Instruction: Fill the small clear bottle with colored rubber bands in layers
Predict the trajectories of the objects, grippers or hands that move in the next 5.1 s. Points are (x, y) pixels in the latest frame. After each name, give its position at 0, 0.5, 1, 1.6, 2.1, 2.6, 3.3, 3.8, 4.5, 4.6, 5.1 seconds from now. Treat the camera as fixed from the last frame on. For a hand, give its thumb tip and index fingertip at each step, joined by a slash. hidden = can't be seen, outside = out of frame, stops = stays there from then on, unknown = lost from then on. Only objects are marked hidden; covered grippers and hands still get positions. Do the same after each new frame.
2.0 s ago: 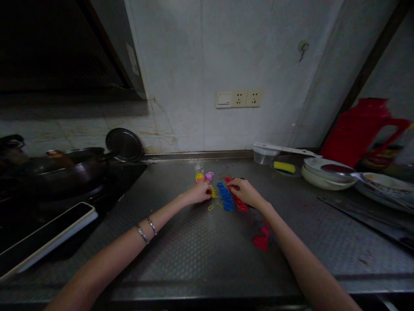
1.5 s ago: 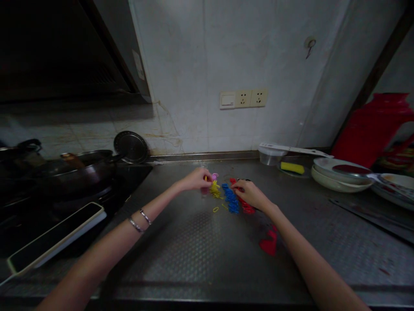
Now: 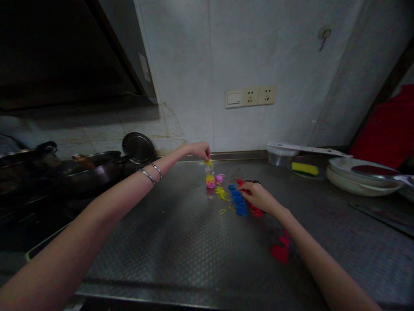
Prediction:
bunch of yellow rubber bands: (209, 162) (209, 176) hidden hidden hidden hidden hidden hidden hidden hidden hidden
bunch of yellow rubber bands: hidden hidden (219, 190) (221, 188) (221, 186) (218, 169) (207, 163) hidden hidden hidden hidden
left hand: (207, 161)/(208, 162) (208, 161)/(210, 162) (196, 179)/(197, 180) (194, 184)/(195, 185) (194, 185)/(195, 186) (194, 185)/(195, 186) (195, 185)/(195, 186) (195, 185)/(195, 186) (202, 195)/(204, 192) (203, 199)/(206, 193) (207, 196)/(208, 193)
right hand: (242, 192)/(236, 192) (243, 192)/(237, 192) (234, 196)/(230, 193) (223, 191)/(221, 190) (224, 187)/(222, 188) (222, 170)/(220, 172) (211, 162)/(208, 163) (212, 162)/(205, 161) unknown

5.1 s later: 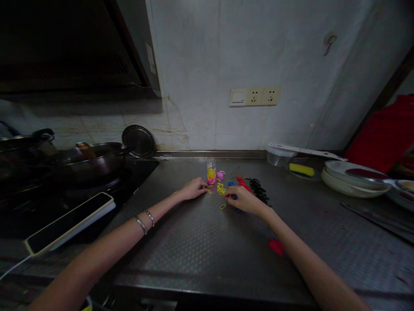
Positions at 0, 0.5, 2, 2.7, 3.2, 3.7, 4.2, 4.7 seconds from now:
yellow rubber band: (209, 191) (210, 189) (212, 160) hidden hidden hidden hidden hidden
yellow rubber band: hidden hidden hidden (207, 189) (206, 158) (210, 158) hidden hidden
yellow rubber band: (223, 206) (223, 206) (223, 206) (222, 204) (221, 167) (213, 156) hidden hidden
left hand: (208, 191)/(210, 189) (209, 190)/(212, 189) (211, 157)/(212, 158) (205, 189)/(206, 191) (204, 157)/(205, 158) (208, 158)/(210, 158) (197, 172)/(198, 174) (196, 178)/(197, 181)
right hand: (229, 199)/(222, 199) (230, 200)/(225, 200) (233, 199)/(228, 199) (226, 206)/(220, 206) (226, 169)/(220, 168) (216, 153)/(211, 152) (224, 173)/(220, 172) (224, 193)/(221, 189)

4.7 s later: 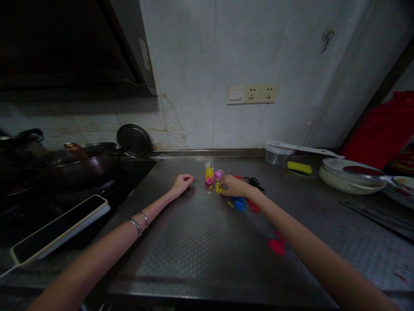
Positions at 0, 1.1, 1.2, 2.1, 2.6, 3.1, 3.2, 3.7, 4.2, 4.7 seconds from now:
bunch of yellow rubber bands: (219, 188) (217, 165) (215, 157) (209, 169) hidden hidden hidden hidden hidden hidden
left hand: (194, 178)/(195, 181) (192, 179)/(194, 182) (193, 179)/(194, 182) (194, 179)/(195, 183) (206, 189)/(206, 189) (212, 189)/(211, 191) (212, 189)/(211, 190) (216, 190)/(218, 190) (214, 191)/(216, 193) (214, 191)/(216, 193)
right hand: (223, 193)/(219, 189) (220, 166)/(218, 167) (218, 160)/(216, 160) (213, 156)/(206, 156) (231, 193)/(224, 193) (232, 201)/(223, 198) (232, 198)/(222, 194) (221, 179)/(221, 180) (218, 179)/(220, 179) (228, 184)/(225, 185)

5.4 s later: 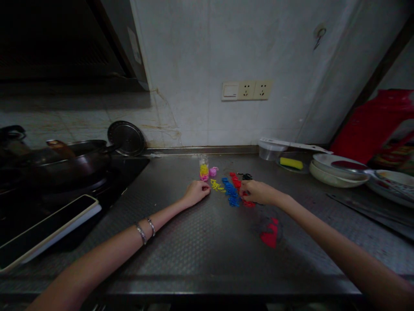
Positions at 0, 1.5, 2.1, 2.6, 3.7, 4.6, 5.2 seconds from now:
bunch of yellow rubber bands: (217, 186) (218, 185) (216, 182) (214, 179) (203, 153) (204, 166) hidden
left hand: (208, 190)/(210, 191) (217, 190)/(214, 186) (215, 184)/(214, 184) (212, 182)/(213, 183) (203, 155)/(203, 155) (189, 166)/(191, 164) (207, 171)/(207, 166)
right hand: (244, 197)/(242, 199) (223, 189)/(219, 185) (222, 183)/(220, 186) (219, 181)/(218, 183) (207, 154)/(206, 155) (219, 156)/(215, 157) (220, 167)/(216, 168)

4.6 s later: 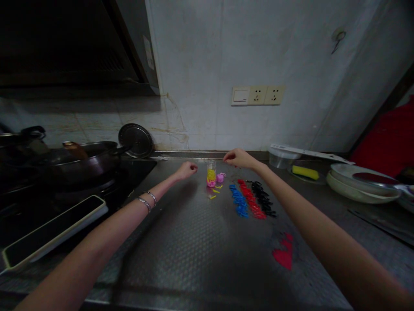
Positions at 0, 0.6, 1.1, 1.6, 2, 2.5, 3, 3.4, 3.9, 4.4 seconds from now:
small clear bottle: (212, 175) (212, 174) (195, 166) (195, 170) (205, 173) (211, 174) stops
bunch of yellow rubber bands: (218, 188) (218, 188) (218, 188) (218, 188) (218, 188) (218, 188) (218, 189) (217, 189) (221, 187) (227, 189)
left hand: (196, 170)/(199, 169) (214, 177)/(215, 172) (199, 167)/(198, 163) (198, 170)/(198, 167) (209, 173)/(209, 170) (215, 175)/(214, 171) (215, 180)/(213, 172) (206, 174)/(204, 168) (216, 198)/(213, 196) (215, 195)/(215, 195)
right hand: (227, 162)/(223, 163) (228, 173)/(224, 174) (212, 171)/(209, 169) unknown

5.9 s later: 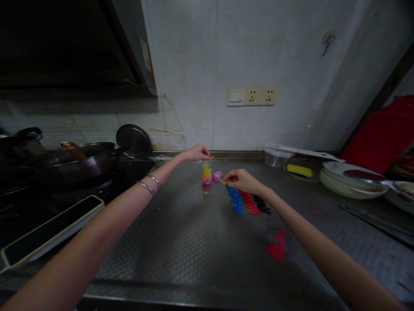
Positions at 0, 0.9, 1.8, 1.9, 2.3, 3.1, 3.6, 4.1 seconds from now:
small clear bottle: (207, 173) (207, 173) (208, 171) (209, 171) (216, 173) stops
bunch of yellow rubber bands: (223, 181) (208, 157) (207, 167) hidden hidden hidden hidden hidden
left hand: (208, 160)/(210, 160) (207, 165)/(204, 157) (213, 175)/(210, 170) (214, 175)/(212, 170) (221, 177)/(220, 172) (218, 166)/(213, 155) (241, 214)/(238, 205) (239, 212)/(239, 207)
right hand: (229, 183)/(223, 183) (212, 157)/(210, 158) (215, 154)/(211, 155) (222, 158)/(217, 159) (245, 181)/(238, 180) (251, 183)/(245, 182) stops

